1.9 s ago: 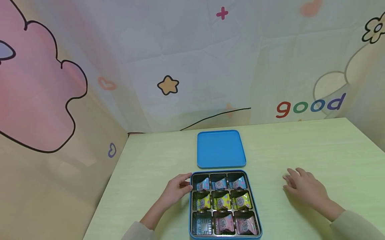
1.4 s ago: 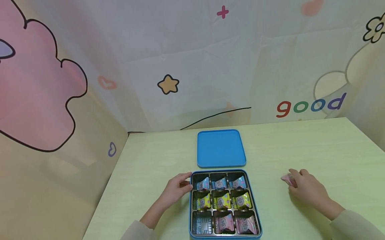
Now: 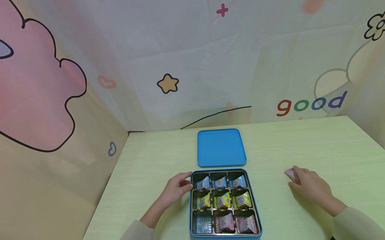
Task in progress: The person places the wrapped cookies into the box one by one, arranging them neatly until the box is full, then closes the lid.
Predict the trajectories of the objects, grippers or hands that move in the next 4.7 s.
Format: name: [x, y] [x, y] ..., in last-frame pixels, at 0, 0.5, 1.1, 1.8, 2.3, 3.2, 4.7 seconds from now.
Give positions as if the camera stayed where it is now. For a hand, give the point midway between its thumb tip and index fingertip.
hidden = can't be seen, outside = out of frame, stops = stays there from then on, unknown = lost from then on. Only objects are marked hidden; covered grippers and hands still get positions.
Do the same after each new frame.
pink wrapped cookie: [292, 174] [292, 175] [288, 173] [280, 172] [275, 172] [263, 175] [233, 188]
right hand: [287, 172] [292, 177] [286, 173] [278, 171] [273, 170] [262, 173] [234, 185]

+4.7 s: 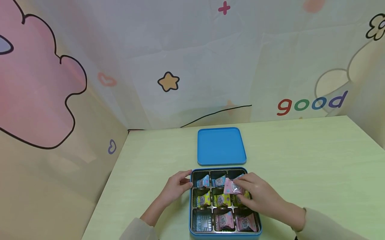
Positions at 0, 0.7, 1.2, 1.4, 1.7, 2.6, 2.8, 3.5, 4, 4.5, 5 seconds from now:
pink wrapped cookie: [233, 187] [222, 193] [216, 200] [214, 202] [208, 208] [203, 218] [203, 219] stops
right hand: [234, 184] [223, 191] [218, 198] [217, 199] [211, 205] [205, 214] [205, 215] [203, 218] [207, 204] [212, 189] [218, 174]

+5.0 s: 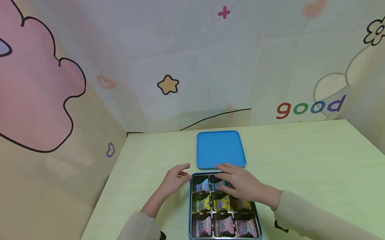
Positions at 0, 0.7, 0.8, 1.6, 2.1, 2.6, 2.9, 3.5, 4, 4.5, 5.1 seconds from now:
left hand: [193, 166] [194, 159] [195, 158] [195, 150] [196, 149] [197, 151] [197, 152] [198, 154] [198, 154] [196, 151] [195, 149]
right hand: [218, 177] [229, 155] [230, 153] [241, 136] [243, 134] [243, 137] [244, 141] [243, 144] [241, 144] [242, 141] [243, 138]

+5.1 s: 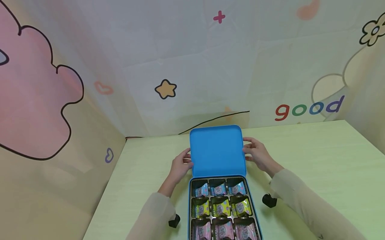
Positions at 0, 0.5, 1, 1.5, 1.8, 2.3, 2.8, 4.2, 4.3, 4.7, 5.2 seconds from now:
blue square tin lid: [218, 151] [217, 151] [217, 154] [216, 159] [216, 162] [217, 165] [217, 170] [223, 188] [223, 190] [223, 195] [221, 200]
left hand: [194, 152] [193, 151] [192, 154] [193, 160] [192, 163] [189, 164] [190, 169] [199, 188] [199, 189] [200, 195] [201, 201]
right hand: [241, 141] [241, 141] [242, 145] [245, 151] [246, 155] [246, 157] [246, 161] [243, 191] [243, 194] [240, 205] [236, 214]

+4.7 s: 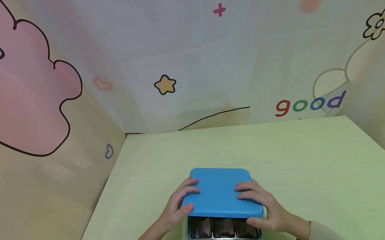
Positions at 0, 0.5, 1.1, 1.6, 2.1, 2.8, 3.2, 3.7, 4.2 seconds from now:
blue square tin lid: [223, 191] [220, 196] [221, 199] [222, 201] [222, 201] [222, 203] [222, 203] [222, 197] [222, 187]
blue tin box with compartments: [224, 221] [224, 221] [224, 221] [224, 221] [224, 221] hidden hidden [224, 235] [224, 221]
left hand: [199, 191] [201, 197] [204, 202] [207, 207] [198, 187] [196, 188] [197, 190] [197, 185] [198, 176]
right hand: [239, 201] [236, 210] [238, 215] [239, 217] [240, 187] [242, 186] [241, 188] [241, 183] [240, 173]

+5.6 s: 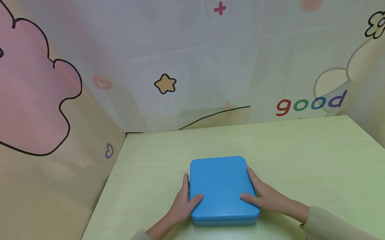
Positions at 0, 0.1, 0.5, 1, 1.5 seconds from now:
right hand: [242, 176] [244, 178] [246, 183] [247, 185] [242, 178]

